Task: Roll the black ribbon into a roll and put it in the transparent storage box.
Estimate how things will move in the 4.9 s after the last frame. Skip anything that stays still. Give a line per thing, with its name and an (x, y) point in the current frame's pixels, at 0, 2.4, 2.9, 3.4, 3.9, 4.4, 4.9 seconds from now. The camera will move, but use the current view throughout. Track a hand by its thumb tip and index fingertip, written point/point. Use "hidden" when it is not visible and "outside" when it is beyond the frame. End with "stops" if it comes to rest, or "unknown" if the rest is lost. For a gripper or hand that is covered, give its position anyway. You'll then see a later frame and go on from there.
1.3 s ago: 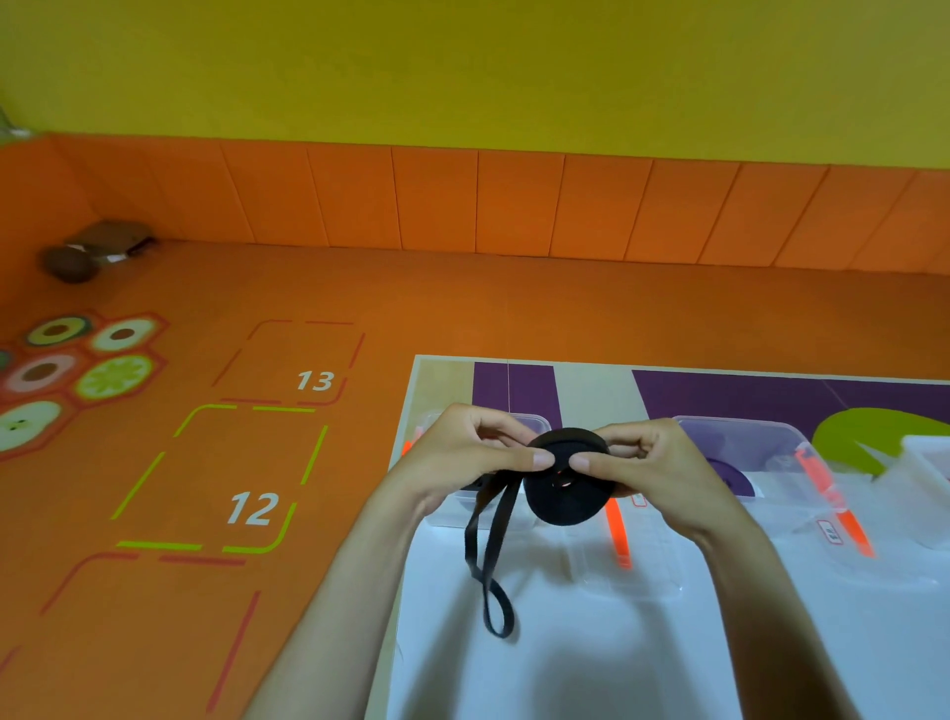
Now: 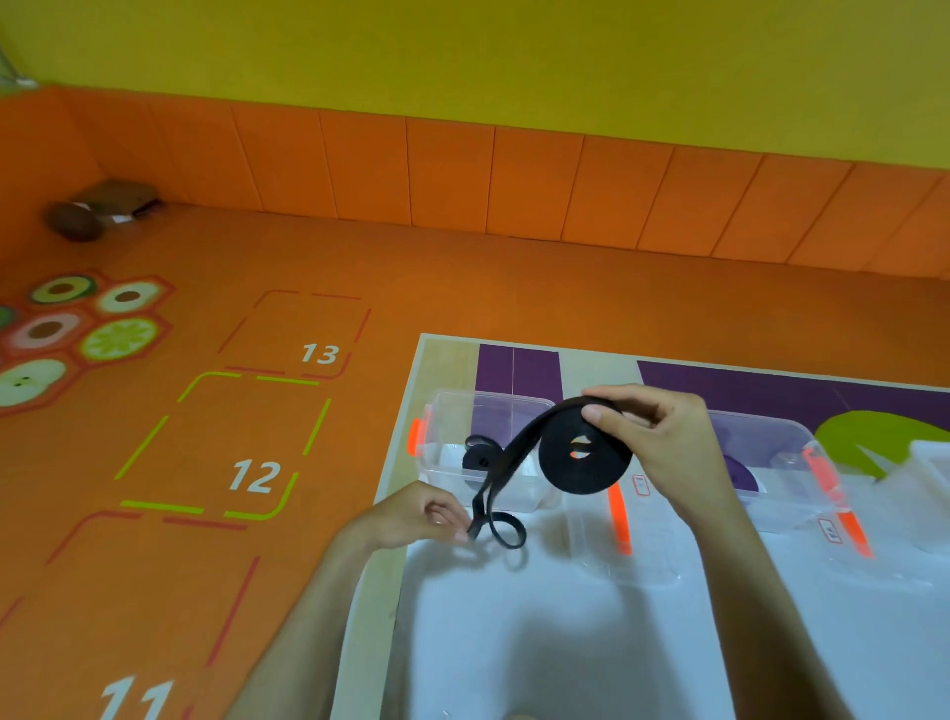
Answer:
black ribbon roll: (580, 447) hidden hidden (627, 458) (607, 453) (577, 469) (560, 473)

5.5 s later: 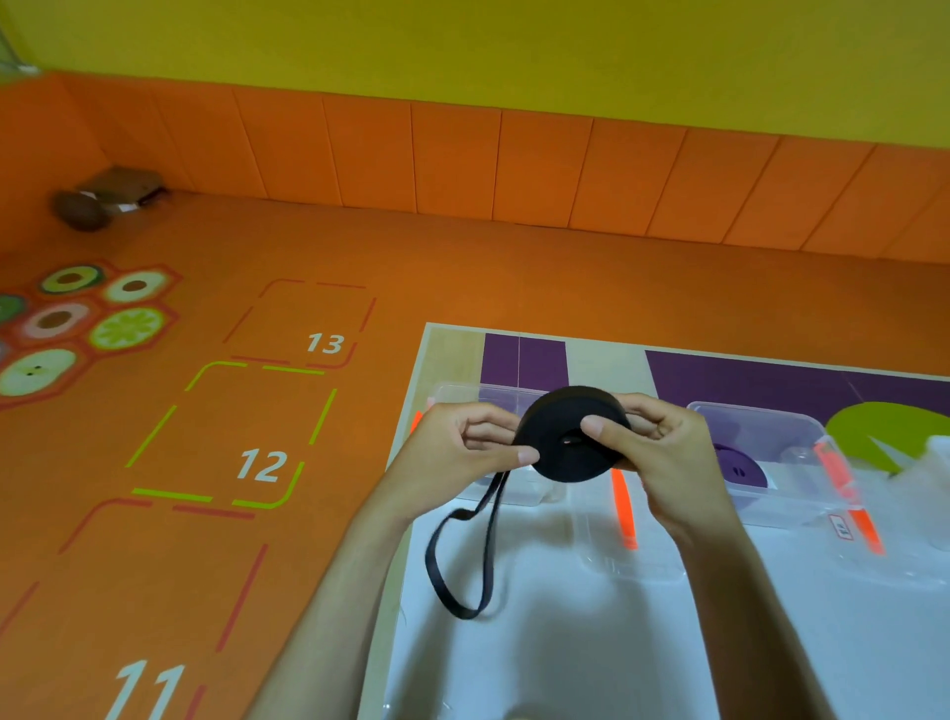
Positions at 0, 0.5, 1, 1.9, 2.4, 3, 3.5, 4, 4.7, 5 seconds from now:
black ribbon roll: (570, 435) (556, 450) (549, 453) (555, 452) (545, 448) (548, 456) (555, 446) (566, 470) (584, 440) (576, 450)
left hand: (538, 449)/(531, 433) (523, 459)/(517, 442) (516, 444)/(516, 429) (523, 442)/(526, 430) (511, 441)/(511, 426) (528, 440)/(530, 424) (524, 440)/(524, 431) (543, 451)/(545, 442) (535, 436)/(533, 407) (532, 435)/(529, 409)
right hand: (587, 425)/(588, 403) (589, 450)/(585, 429) (573, 460)/(571, 441) (583, 456)/(577, 437) (571, 467)/(569, 444) (575, 459)/(574, 433) (578, 460)/(577, 446) (587, 458)/(582, 442) (621, 427)/(611, 412) (611, 441)/(602, 435)

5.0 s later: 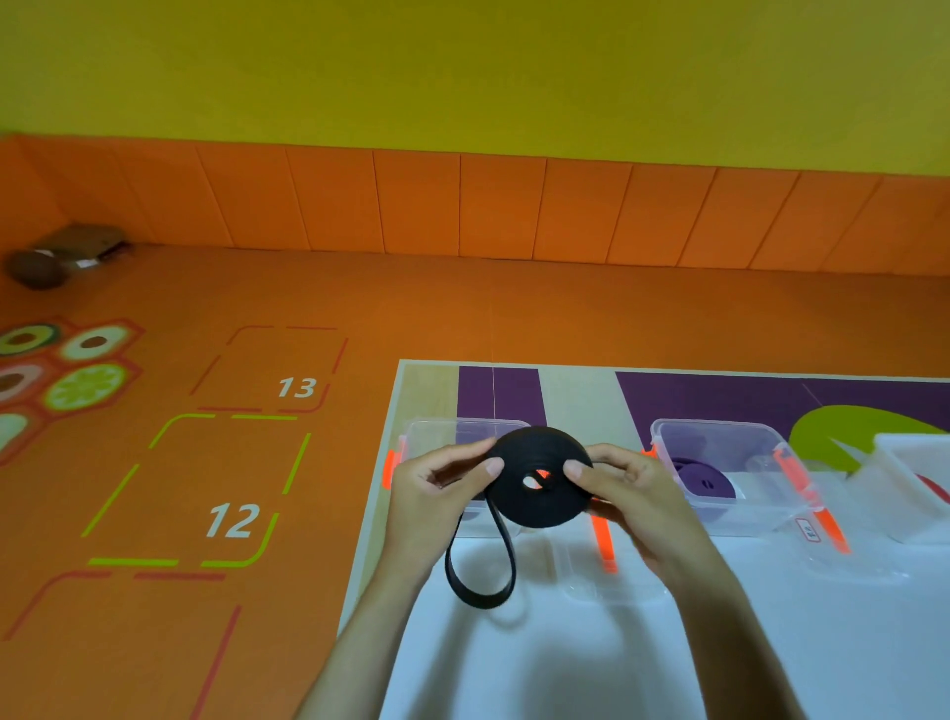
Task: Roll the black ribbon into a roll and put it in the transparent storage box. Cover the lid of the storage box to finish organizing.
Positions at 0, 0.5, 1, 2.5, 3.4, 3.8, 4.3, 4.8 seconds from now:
black ribbon roll: (537, 477) (538, 468) (529, 508) (537, 491) (492, 483) (476, 464) (466, 483) (468, 479)
left hand: (494, 465)/(490, 440) (490, 471)/(483, 446) (491, 483)/(487, 464) (495, 480)/(494, 477) (470, 473)/(460, 451) (461, 448)/(452, 439) (454, 475)/(446, 463) (453, 473)/(442, 462)
right hand: (569, 465)/(561, 460) (570, 462)/(566, 456) (548, 497)/(544, 501) (564, 486)/(560, 483) (518, 466)/(509, 460) (500, 468)/(497, 459) (480, 485)/(486, 481) (477, 474)/(478, 466)

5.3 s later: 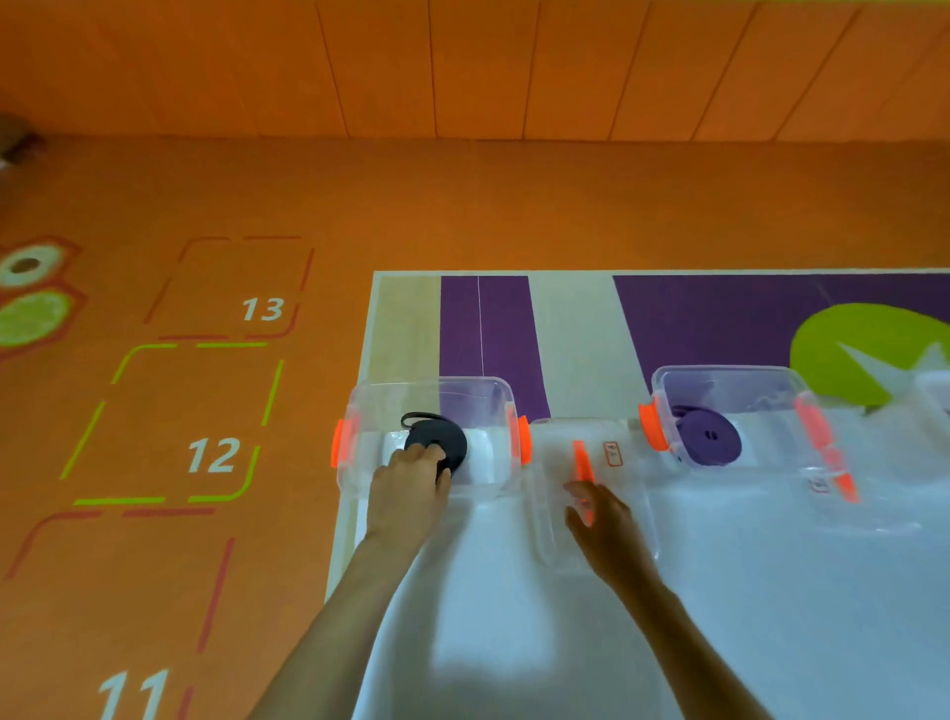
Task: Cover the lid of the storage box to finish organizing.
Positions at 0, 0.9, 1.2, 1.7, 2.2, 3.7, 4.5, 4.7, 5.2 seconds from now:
clear lid with orange handle: (588, 484) (578, 500) (579, 508) (622, 545) (529, 454) (434, 435) stops
left hand: (440, 465)/(437, 458) (457, 572)/(460, 531) (447, 558)/(445, 519) (410, 527)/(417, 501) (353, 492)/(358, 470) (350, 443)/(333, 426) (355, 474)/(350, 446) (391, 513)/(392, 486) (650, 588)/(645, 553)
right hand: (570, 514)/(567, 491) (581, 521)/(599, 499) (577, 521)/(588, 510) (608, 568)/(627, 549) (528, 485)/(535, 454) (488, 436)/(524, 419) (513, 461)/(524, 429) (578, 515)/(567, 490) (771, 623)/(783, 602)

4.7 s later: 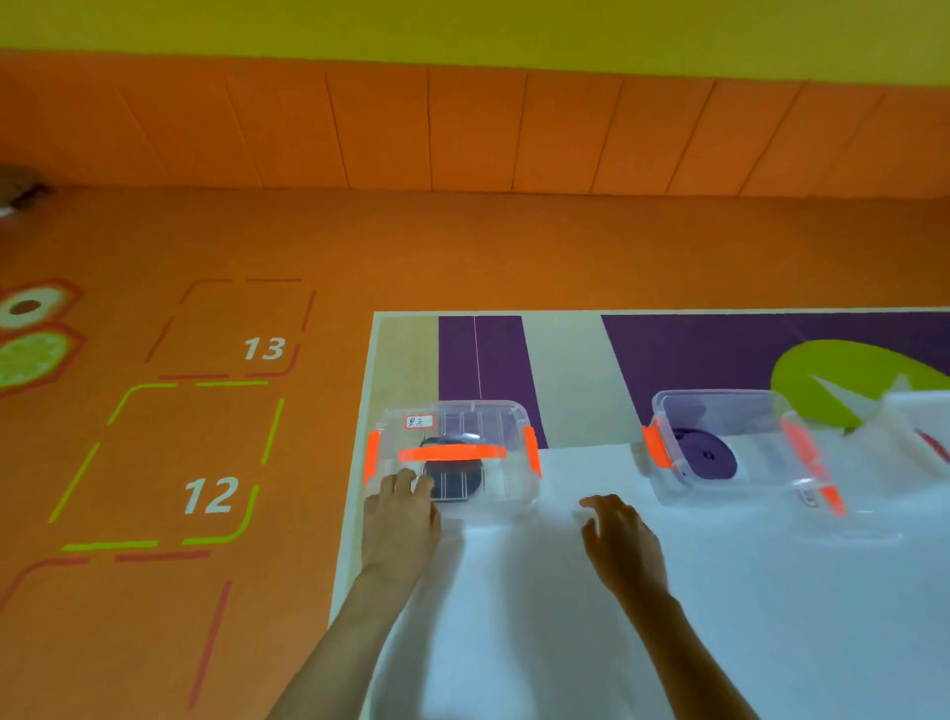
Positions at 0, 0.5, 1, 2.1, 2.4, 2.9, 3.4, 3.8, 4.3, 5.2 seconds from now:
clear lid with orange handle: (834, 500) (834, 500) (834, 500) (824, 485) (872, 521) outside (785, 444) (732, 431) (722, 434) (731, 431)
left hand: (422, 528)/(422, 502) (671, 587)/(662, 556) (746, 583)/(747, 555) (764, 534)/(756, 491) (770, 529)/(765, 493) (777, 489)/(774, 469) (743, 446)/(713, 418) (683, 454)/(663, 421) (676, 443)/(635, 444) (765, 484)/(768, 456)
right hand: (597, 525)/(585, 503) (781, 622)/(790, 600) (868, 588)/(876, 568) (834, 497)/(842, 479) (888, 532)/(880, 517) outside (820, 454)/(802, 433) (752, 436)/(732, 423) (779, 422)/(780, 426) (925, 465)/(910, 457)

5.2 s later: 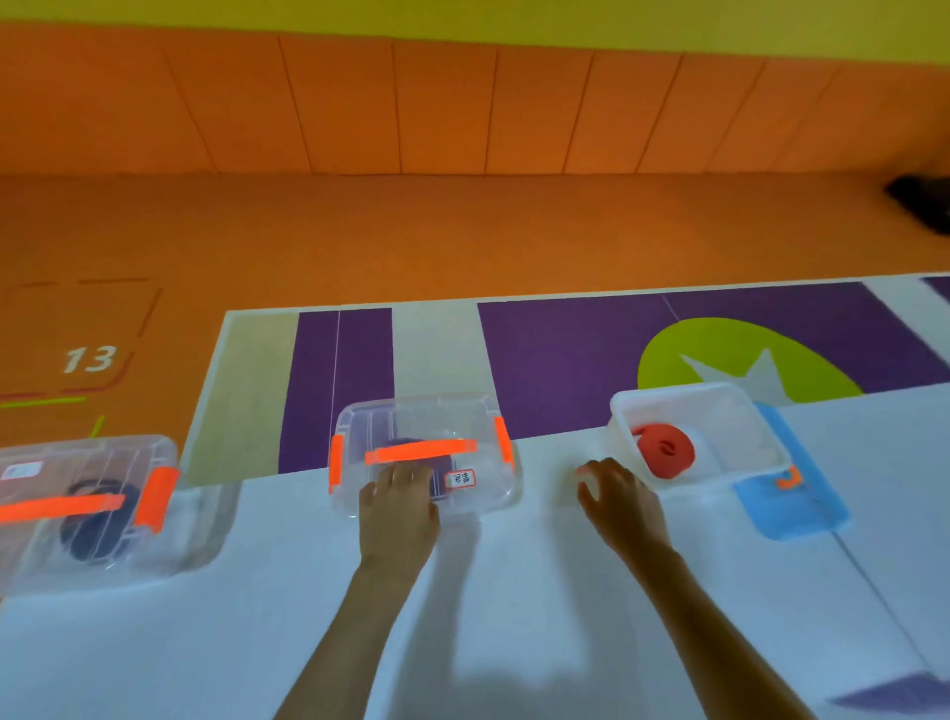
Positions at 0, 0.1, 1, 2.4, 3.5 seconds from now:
blue lid with orange handle: (791, 481) (791, 481) (793, 463) (718, 429) (712, 431)
left hand: (415, 518)/(428, 484) (442, 525)/(458, 496) (700, 518)/(697, 484) (689, 468)/(643, 438) (680, 480)/(644, 455)
right hand: (587, 484)/(582, 473) (631, 494)/(629, 485) (792, 481)/(784, 475) (727, 448)/(705, 438) (711, 438)/(694, 437)

